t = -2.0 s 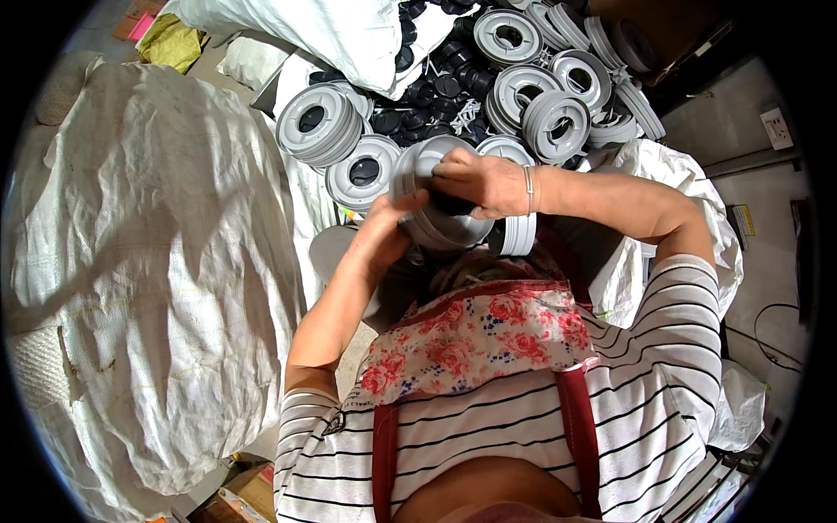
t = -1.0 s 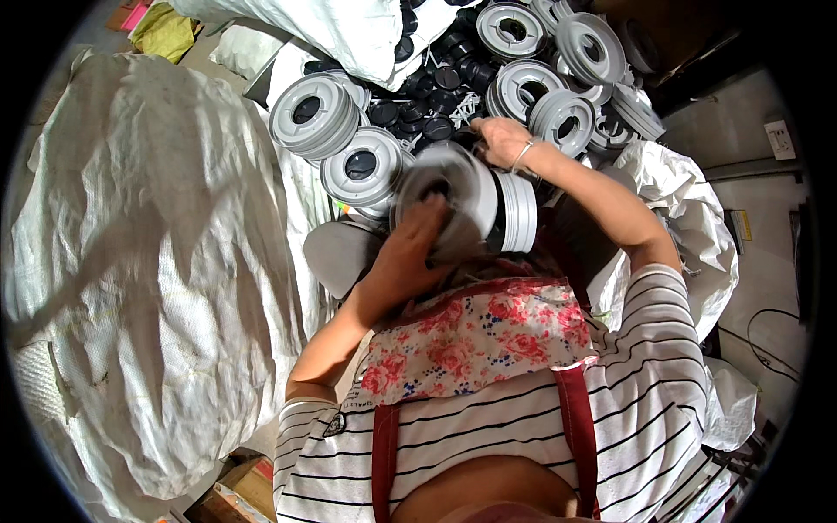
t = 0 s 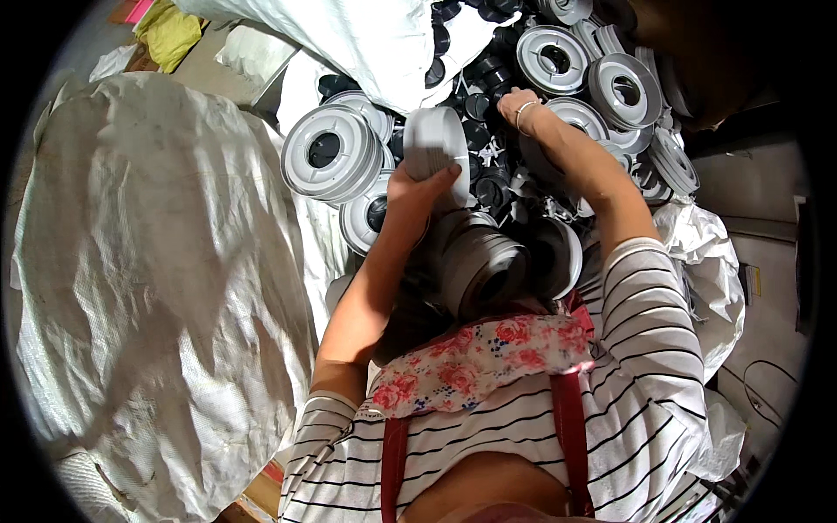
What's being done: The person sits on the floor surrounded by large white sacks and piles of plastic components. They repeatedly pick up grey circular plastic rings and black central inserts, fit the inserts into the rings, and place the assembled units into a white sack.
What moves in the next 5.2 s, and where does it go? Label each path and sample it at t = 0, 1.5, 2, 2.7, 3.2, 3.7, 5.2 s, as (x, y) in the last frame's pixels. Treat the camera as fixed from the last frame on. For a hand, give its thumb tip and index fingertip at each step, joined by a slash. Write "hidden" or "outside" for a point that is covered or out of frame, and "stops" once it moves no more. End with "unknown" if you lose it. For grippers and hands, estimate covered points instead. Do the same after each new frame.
grey plastic ring: (435, 157) (471, 194) (464, 178) (477, 191) (477, 191) hidden hidden
grey plastic ring: (605, 201) (605, 201) (589, 180) (424, 132) (476, 146) (503, 209) (484, 158)
grey plastic ring: (569, 128) (569, 128) (569, 128) (569, 128) (569, 128) (569, 128) (541, 122)
black plastic insert: hidden hidden hidden hidden (481, 138) (497, 190) (461, 184)
left hand: (455, 170)/(447, 162) (467, 277)/(470, 216) (483, 219)/(476, 198) (425, 139)/(423, 131) (456, 154)/(467, 144) (480, 199)/(485, 196) (454, 183)/(446, 154)
right hand: (506, 113)/(506, 109) (504, 199)/(483, 191) (602, 170)/(591, 140) (495, 84)/(494, 79) (487, 165)/(488, 122) (514, 219)/(495, 162) (557, 122)/(556, 121)

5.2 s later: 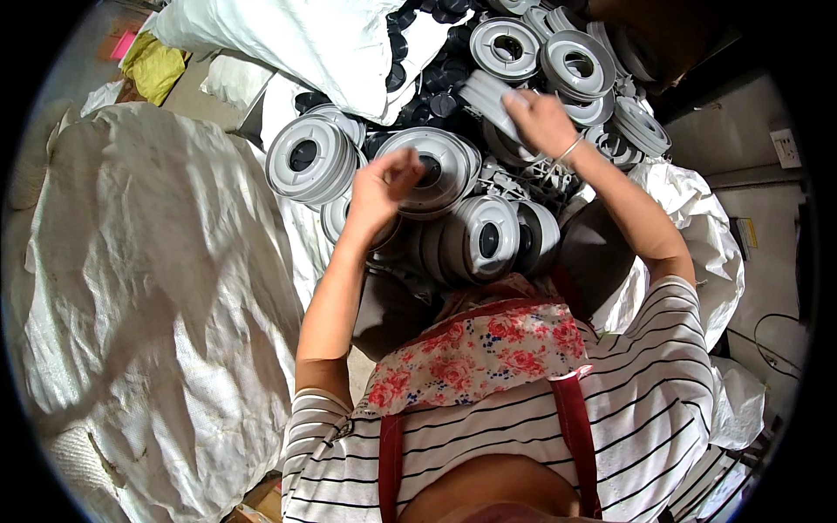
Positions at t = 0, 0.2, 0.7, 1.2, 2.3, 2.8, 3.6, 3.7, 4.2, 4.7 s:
grey plastic ring: (494, 105) (443, 117) (383, 125) (428, 137) (450, 168) (413, 176) stops
grey plastic ring: (513, 144) (513, 144) (513, 144) (513, 144) (513, 144) (515, 129) (370, 90) (365, 92) (420, 98) (449, 152)
black plastic insert: hidden hidden hidden (438, 129) hidden (410, 177) (413, 185) (413, 185) (413, 185) hidden
black plastic insert: hidden hidden hidden hidden hidden hidden hidden hidden (434, 95) (456, 139)
left hand: (417, 170)/(409, 146) (392, 137)/(402, 115) (371, 129)/(376, 123) (417, 154)/(422, 139) (437, 231)/(431, 173) (432, 217)/(422, 183) (332, 107)/(355, 99) (328, 109)/(352, 101) (407, 120)/(413, 102) (442, 172)/(435, 138)
right hand: (508, 101)/(510, 102) (474, 55)/(457, 78) (467, 79)/(467, 72) (439, 160)/(433, 103) (461, 148)/(440, 156) (531, 112)/(532, 105) (440, 100)/(457, 97) (441, 108)/(455, 103) (434, 117)/(424, 66) (457, 171)/(440, 106)

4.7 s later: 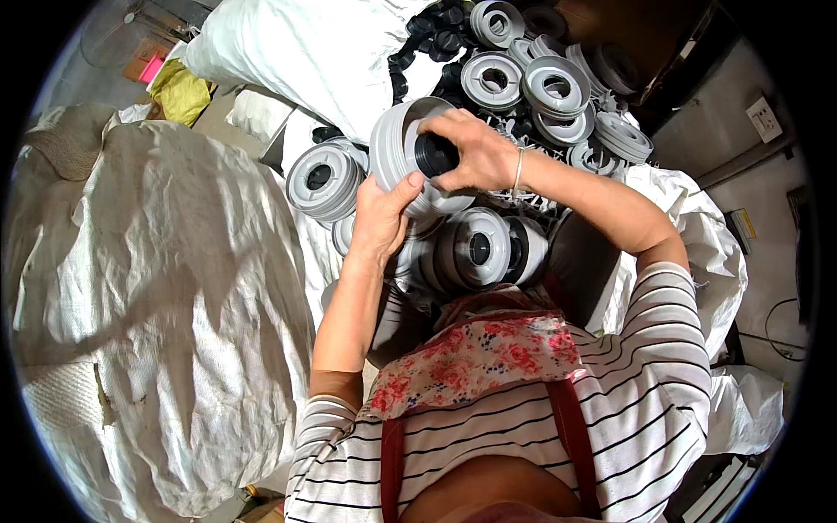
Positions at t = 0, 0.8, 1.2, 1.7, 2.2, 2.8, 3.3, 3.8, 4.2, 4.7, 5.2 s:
grey plastic ring: (421, 157) (420, 160) (389, 165) (390, 167) (390, 167) (390, 167) (390, 167) (390, 167) (390, 167) (390, 167) hidden
grey plastic ring: (493, 80) (493, 80) (491, 77) (432, 117) (405, 109) (435, 147) (434, 159) (414, 187) (428, 163) (365, 170) (363, 172)
grey plastic ring: (556, 86) (556, 86) (556, 86) (556, 86) (556, 86) (556, 86) (556, 86) (556, 86) (556, 86) (511, 179) (483, 139)
black plastic insert: (435, 153) (402, 166) (388, 171) hidden hidden hidden hidden hidden hidden hidden hidden
black plastic insert: hidden hidden hidden hidden (458, 84) (450, 145) (453, 155) (436, 188) (397, 178) (357, 169) (358, 171)
left hand: (418, 174)/(417, 152) (426, 227)/(409, 176) (400, 225)/(396, 186) (379, 115)/(394, 105) (376, 115)/(388, 114) (429, 163)/(434, 148) (456, 198)/(439, 175) (423, 200)/(420, 183) (439, 228)/(413, 173) (384, 217)/(366, 174) (459, 153)/(466, 143)
right hand: (438, 180)/(421, 127) (428, 144)/(413, 153) (483, 103)/(485, 88) (450, 69)/(443, 82) (459, 100)/(463, 75) (463, 167)/(449, 119) (453, 189)/(448, 141) (444, 211)/(421, 167) (432, 164)/(420, 155) (513, 161)/(508, 140) (492, 110)/(503, 118)

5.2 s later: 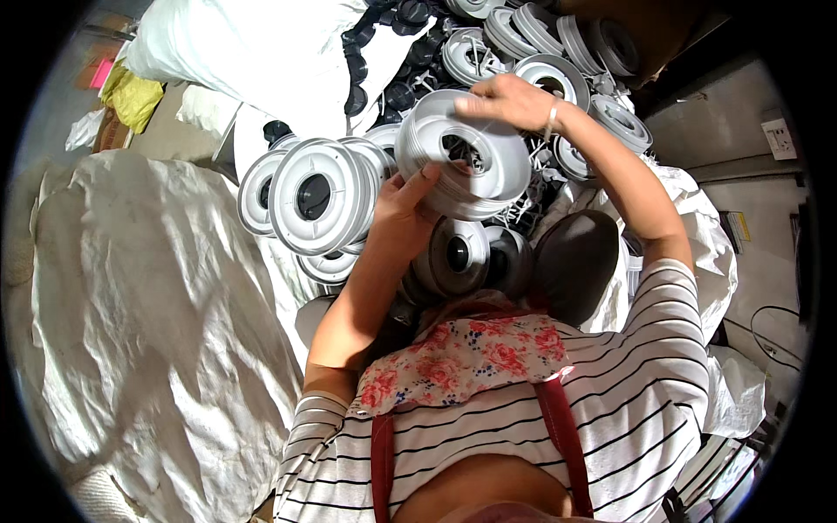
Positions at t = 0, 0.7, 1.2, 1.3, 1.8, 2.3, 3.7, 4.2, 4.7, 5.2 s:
grey plastic ring: (463, 153) (436, 155) (444, 208) (447, 207) (444, 203) (467, 245) (475, 251) (475, 251) hidden hidden
grey plastic ring: (552, 84) (552, 84) (552, 84) (552, 84) (552, 84) (549, 91) (455, 164) (450, 183) (462, 229) (499, 255)
grey plastic ring: hidden hidden hidden hidden hidden hidden (561, 105) (561, 105) (561, 105) (473, 85)
black plastic insert: hidden (452, 118) (457, 200) (460, 200) (456, 198) (463, 242) (478, 251) (478, 251) hidden hidden
black plastic insert: hidden hidden hidden hidden hidden hidden (469, 157) (480, 166) (459, 228) (497, 251)
left hand: (433, 173)/(441, 154) (423, 167)/(438, 159) (424, 225)/(432, 204) (434, 231)/(439, 205) (444, 233)/(441, 204) (466, 297)/(474, 250) (453, 191)/(461, 179) (486, 260)/(465, 207) (450, 297)/(468, 249) (451, 144)/(437, 126)
right hand: (472, 105)/(484, 109) (459, 140)/(460, 95) (481, 223)/(441, 172) (482, 227)/(447, 175) (468, 227)/(446, 181) (527, 122)/(535, 93) (475, 183)/(474, 139) (482, 197)/(469, 170) (496, 152)/(497, 147) (502, 145)/(495, 134)

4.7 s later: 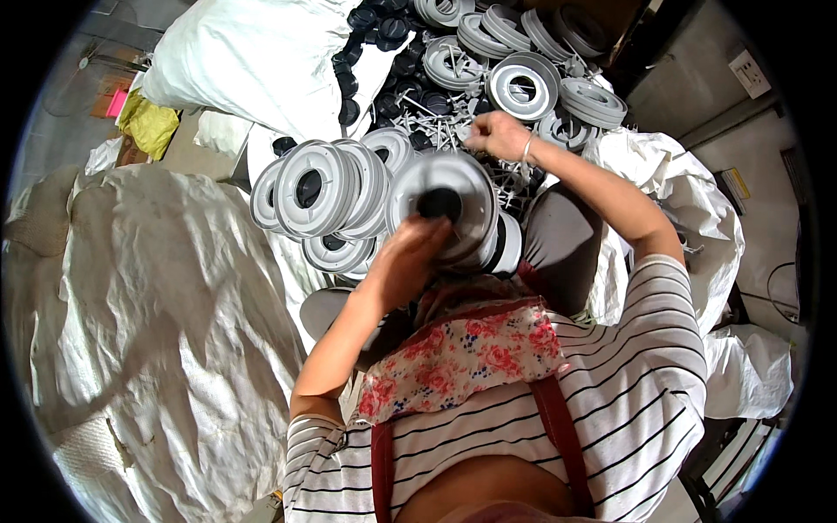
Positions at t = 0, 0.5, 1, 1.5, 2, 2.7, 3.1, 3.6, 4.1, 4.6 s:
grey plastic ring: (442, 207) (479, 228) (479, 228) (479, 228) (479, 228) (479, 228) (479, 228) hidden hidden hidden
grey plastic ring: (523, 86) (440, 82) (384, 108) (399, 132) (406, 148) (454, 180) (447, 162) (490, 228) (491, 220) (491, 220)
grey plastic ring: hidden (527, 80) (527, 80) (527, 80) (527, 80) (527, 80) (527, 80) (528, 80) (377, 82) (347, 110)
black plastic insert: (439, 207) (478, 225) (478, 225) (478, 225) (478, 225) hidden hidden hidden hidden hidden
black plastic insert: hidden hidden hidden (419, 132) hidden hidden hidden (498, 233) (501, 217) (501, 217)
left hand: (437, 271)/(447, 223) (417, 130)/(410, 119) (403, 124)/(397, 125) (388, 145)/(397, 133) (442, 219)/(398, 165) (460, 241)/(441, 192) (453, 223)/(442, 176) (462, 242)/(475, 216) (394, 81)/(388, 85) (359, 109)/(354, 106)
right hand: (472, 139)/(475, 136) (476, 132)/(469, 123) (488, 115)/(487, 112) (421, 154)/(402, 104) (418, 139)/(401, 132) (462, 167)/(446, 162) (455, 159)/(438, 144) (523, 110)/(525, 109) (433, 82)/(430, 102) (426, 107)/(429, 96)

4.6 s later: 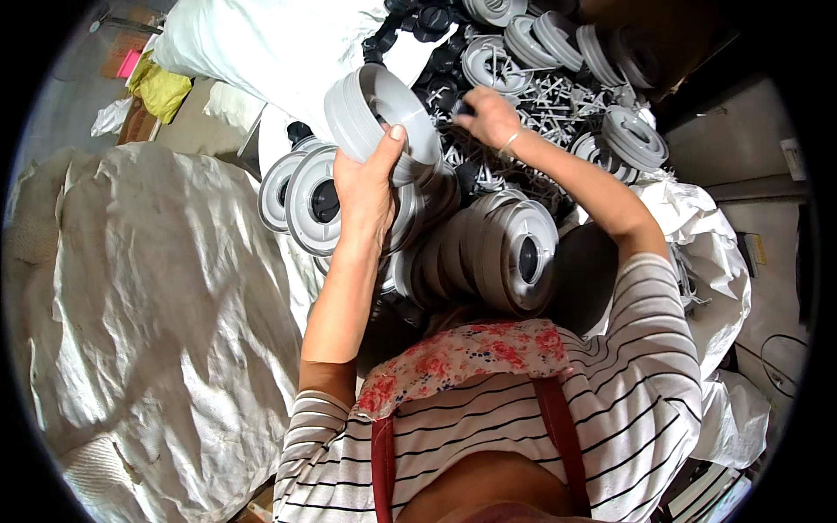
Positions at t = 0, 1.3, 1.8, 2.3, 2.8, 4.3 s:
grey plastic ring: (382, 124) (415, 175) (307, 191) stops
grey plastic ring: (494, 65) (494, 65) (491, 69) (460, 103) (424, 111) (452, 163)
black plastic insert: (463, 111) (394, 166) (299, 190) stops
left hand: (396, 126)/(389, 118) (397, 263)/(401, 216) (388, 218)/(374, 182) (475, 143)/(457, 122) (449, 149)/(435, 128) (445, 178)/(448, 152)
right hand: (463, 116)/(468, 103) (431, 130)/(399, 159) (494, 98)/(495, 99) (523, 109)/(523, 105) (535, 103)/(536, 99) (471, 189)/(471, 123)

